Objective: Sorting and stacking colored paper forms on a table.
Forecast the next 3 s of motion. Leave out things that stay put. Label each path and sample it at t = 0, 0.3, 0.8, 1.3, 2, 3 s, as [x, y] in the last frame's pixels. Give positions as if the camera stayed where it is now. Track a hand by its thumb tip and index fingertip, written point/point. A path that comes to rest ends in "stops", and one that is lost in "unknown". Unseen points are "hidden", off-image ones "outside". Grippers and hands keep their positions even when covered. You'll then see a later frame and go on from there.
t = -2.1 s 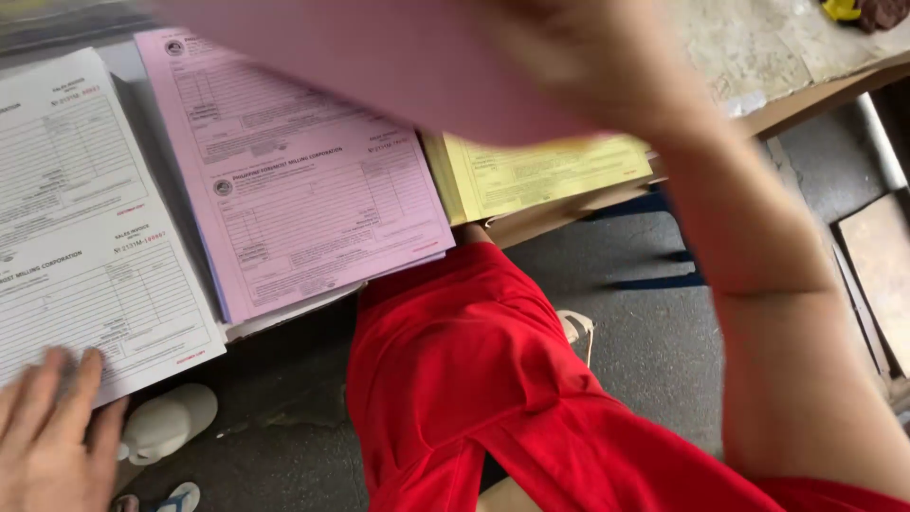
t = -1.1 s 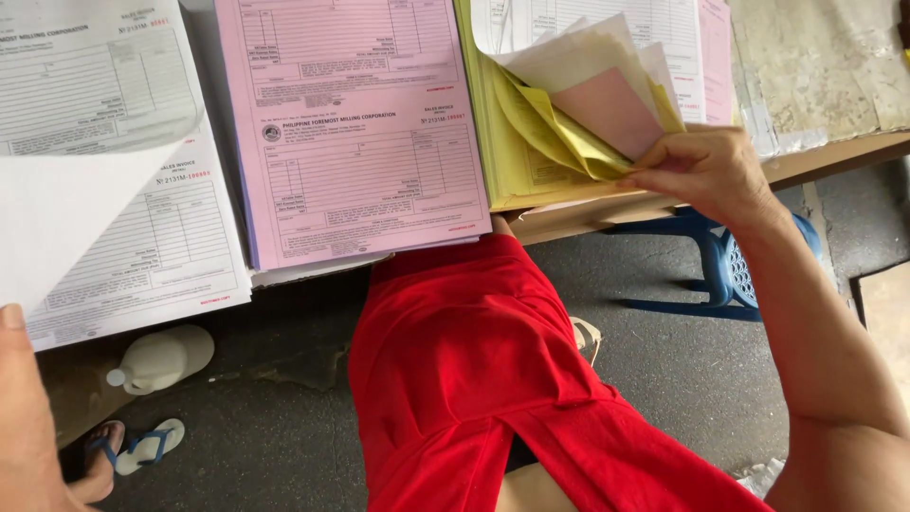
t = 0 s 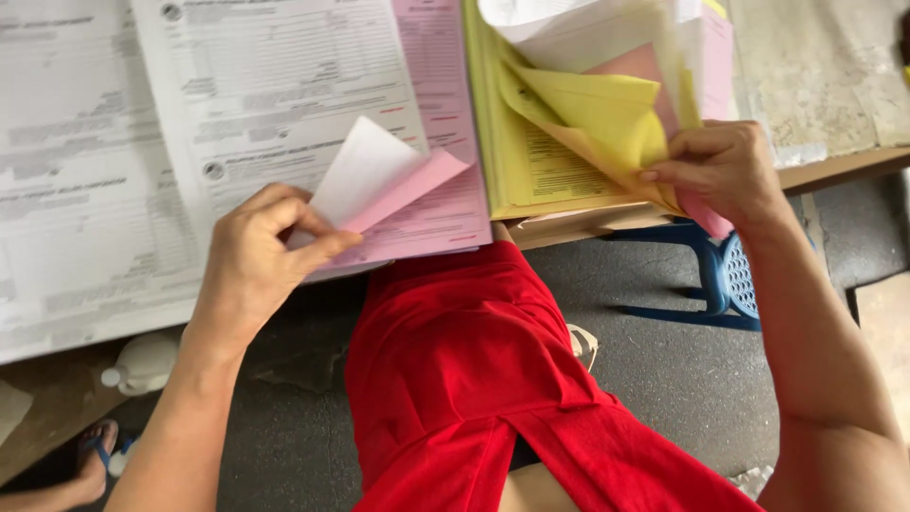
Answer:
bundle of white, pink and yellow forms: [611, 92] [598, 92] [592, 82] outside outside outside
white invoice sheet: [291, 114] [265, 73] [346, 96] [467, 137] hidden hidden
pink invoice sheet: [419, 178] [336, 78] [487, 51] [629, 161] hidden hidden
left hand: [349, 241]/[324, 239] [365, 195]/[365, 173] [522, 191]/[497, 87] [507, 205]/[509, 201] [519, 221]/[530, 146] [313, 9]/outside
right hand: [648, 165]/[661, 163] [611, 180]/[626, 168] [638, 126]/[646, 111] [641, 109]/[634, 67] [613, 104]/[594, 66] unknown

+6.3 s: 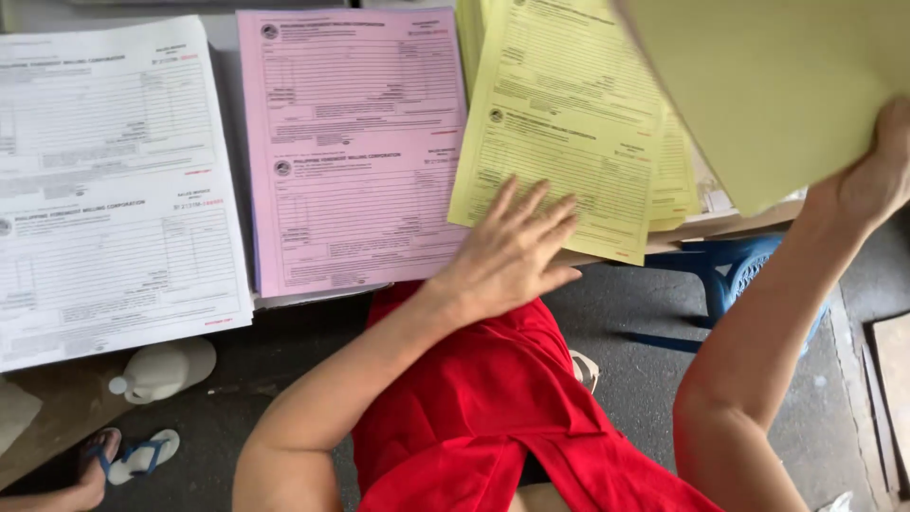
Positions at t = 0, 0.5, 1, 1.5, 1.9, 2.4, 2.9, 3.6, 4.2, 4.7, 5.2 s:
second bundle of white, pink and yellow forms: hidden hidden hidden hidden hidden hidden [135, 264] [435, 134] [414, 150] [636, 114] [612, 107]
yellow invoice sheet: [562, 128] [589, 121] [589, 120] [590, 121] [590, 121] [590, 121] [590, 121] [590, 121] [590, 121] [590, 121] [589, 110]
white invoice sheet: hidden hidden hidden hidden hidden hidden [156, 340] [122, 220] [119, 217] [328, 186] [326, 174]
left hand: [584, 273]/[582, 216] [584, 259]/[615, 223] [589, 276]/[616, 224] [425, 265]/[398, 212] [424, 263]/[394, 209] [134, 357]/[97, 327] [165, 375]/[125, 362] [139, 340]/[127, 320] [42, 333]/[48, 320] [342, 298]/[347, 278] [353, 285]/[348, 284]

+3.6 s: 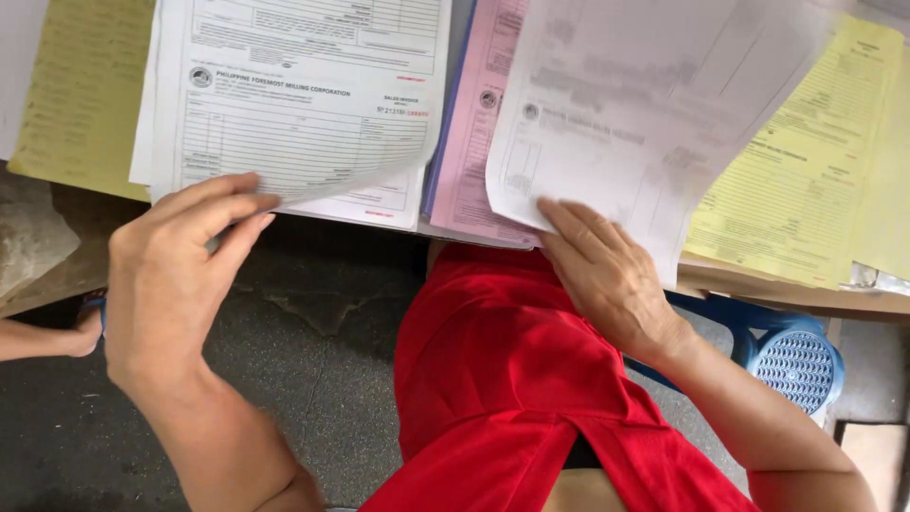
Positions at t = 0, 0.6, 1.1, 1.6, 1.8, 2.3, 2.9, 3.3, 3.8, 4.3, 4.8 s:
second bundle of white, pink and yellow forms: [647, 114] [603, 122] [831, 165] [789, 149] [748, 101] [711, 81] [806, 152] [806, 148] [825, 151] [562, 90] outside
yellow invoice sheet: [803, 171] [803, 171] [803, 171] [780, 144] hidden hidden hidden hidden hidden hidden hidden
white invoice sheet: [306, 85] [273, 80] [524, 128] [516, 115] [539, 119] hidden hidden hidden hidden hidden hidden
white invoice sheet: hidden hidden [467, 102] [467, 102] [467, 102] [467, 102] [455, 63] [580, 107] [586, 109] hidden hidden
left hand: [267, 219]/[262, 194] [158, 176]/[165, 165] [483, 247]/[495, 229] [487, 237]/[487, 234] [480, 239]/[481, 247] [226, 252]/[212, 191] [235, 213]/[236, 197] [493, 267]/[507, 233] [493, 245]/[486, 236] [513, 258]/[519, 225] [505, 261]/[527, 206]
right hand: [549, 262]/[550, 230] [636, 160]/[636, 163] [734, 243]/[746, 231] [755, 210]/[759, 192] [671, 204]/[667, 160] [702, 196]/[793, 115] [727, 277]/[741, 255] [750, 264]/[758, 245] [781, 188]/[799, 160] [568, 200]/[551, 172] [894, 261]/[902, 277]

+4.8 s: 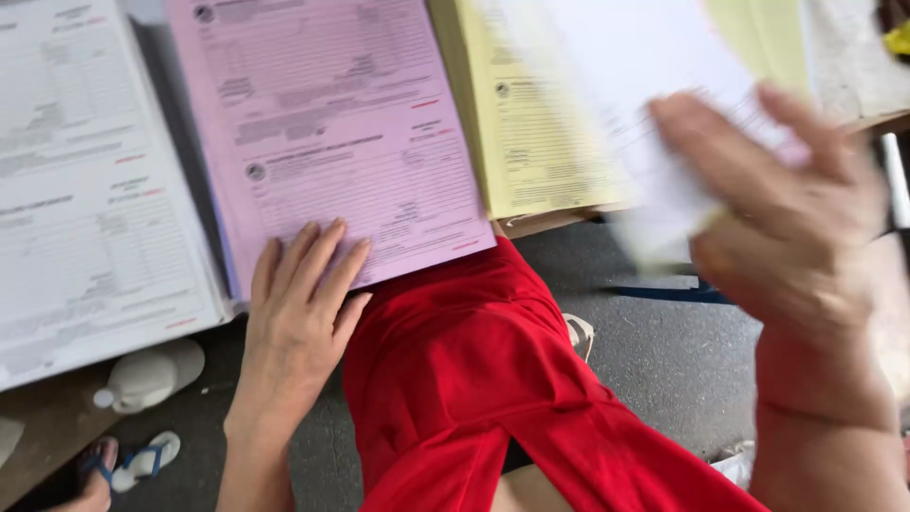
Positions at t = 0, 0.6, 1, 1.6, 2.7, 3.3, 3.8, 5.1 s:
second bundle of white, pink and yellow forms: [661, 100] [632, 69] [637, 64] [626, 86] [607, 95] [584, 98] [580, 91] [350, 150]
white invoice sheet: [85, 192] [85, 192] [17, 203] [278, 176] hidden hidden hidden hidden
white invoice sheet: hidden hidden hidden [28, 224] [73, 181] [55, 186] [205, 157] hidden
white invoice sheet: hidden hidden hidden hidden hidden [138, 240] [46, 266] [52, 216]
left hand: [358, 296]/[346, 239] [119, 375]/[85, 329] [39, 323]/[15, 308] [353, 298]/[356, 289] [95, 430]/[64, 361] [66, 327]/[54, 338] [308, 267]/[319, 235] outside
right hand: [670, 164]/[682, 177] [692, 173]/[692, 171] [697, 144]/[690, 125] [592, 135]/[587, 111] [616, 211]/[619, 194] [632, 151]/[639, 165] [622, 148]/[624, 150] [407, 214]/[431, 193]

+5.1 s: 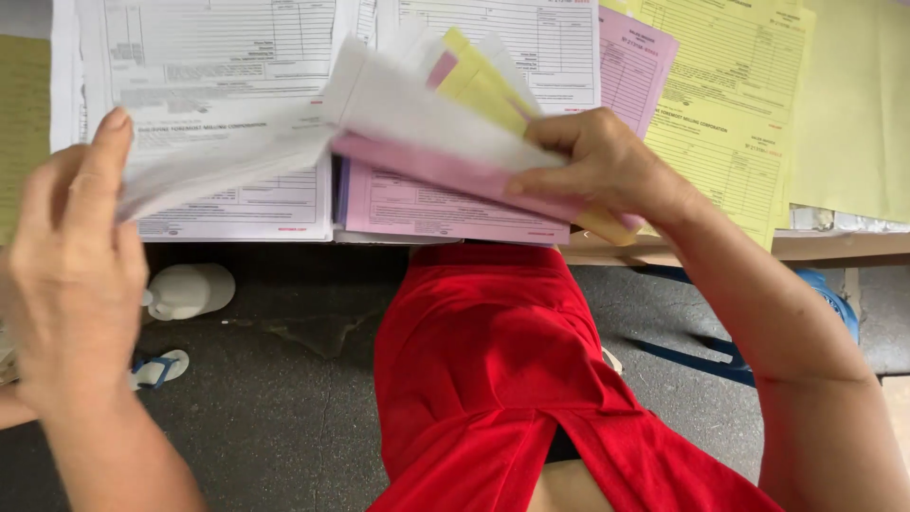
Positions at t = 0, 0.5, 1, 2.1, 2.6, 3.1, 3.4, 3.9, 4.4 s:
second bundle of white, pink and yellow forms: [476, 121] [643, 110] [830, 98] hidden [684, 98] [814, 23] [698, 60] [647, 48] [610, 189]
white invoice sheet: [213, 114] [181, 87] [352, 43] [519, 69] hidden hidden hidden hidden hidden
left hand: [114, 205]/[124, 132] [129, 197]/[122, 142] [369, 200]/[402, 186] [542, 201]/[597, 183] [616, 203]/[628, 196] outside [561, 67]/outside [524, 32]/outside [499, 101]/[463, 17]

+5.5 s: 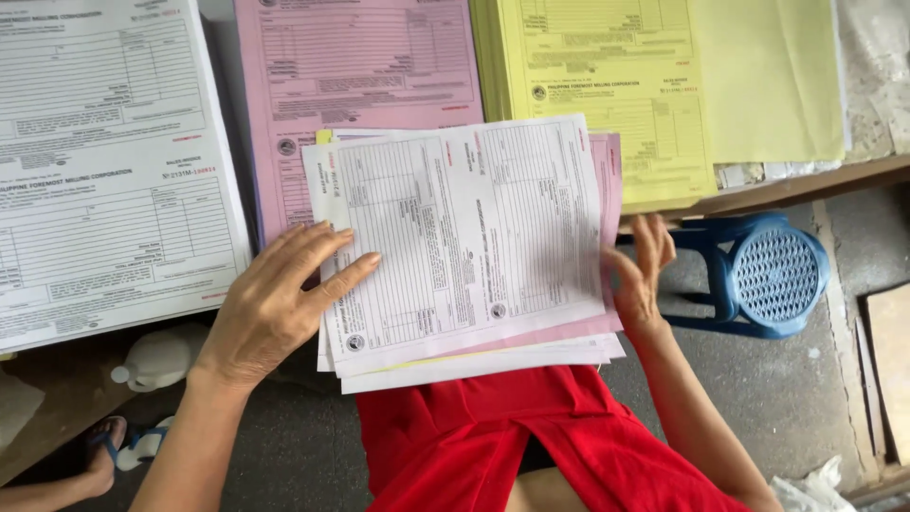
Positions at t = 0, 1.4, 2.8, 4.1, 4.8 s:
second bundle of white, pink and yellow forms: [466, 249] [488, 76] [790, 81] stops
left hand: [341, 285]/[374, 267] [312, 124]/outside [373, 170]/[369, 143] [357, 161]/[350, 136] [309, 150]/[299, 114]
right hand: [594, 249]/[608, 238] [700, 100]/outside [623, 16]/outside outside outside

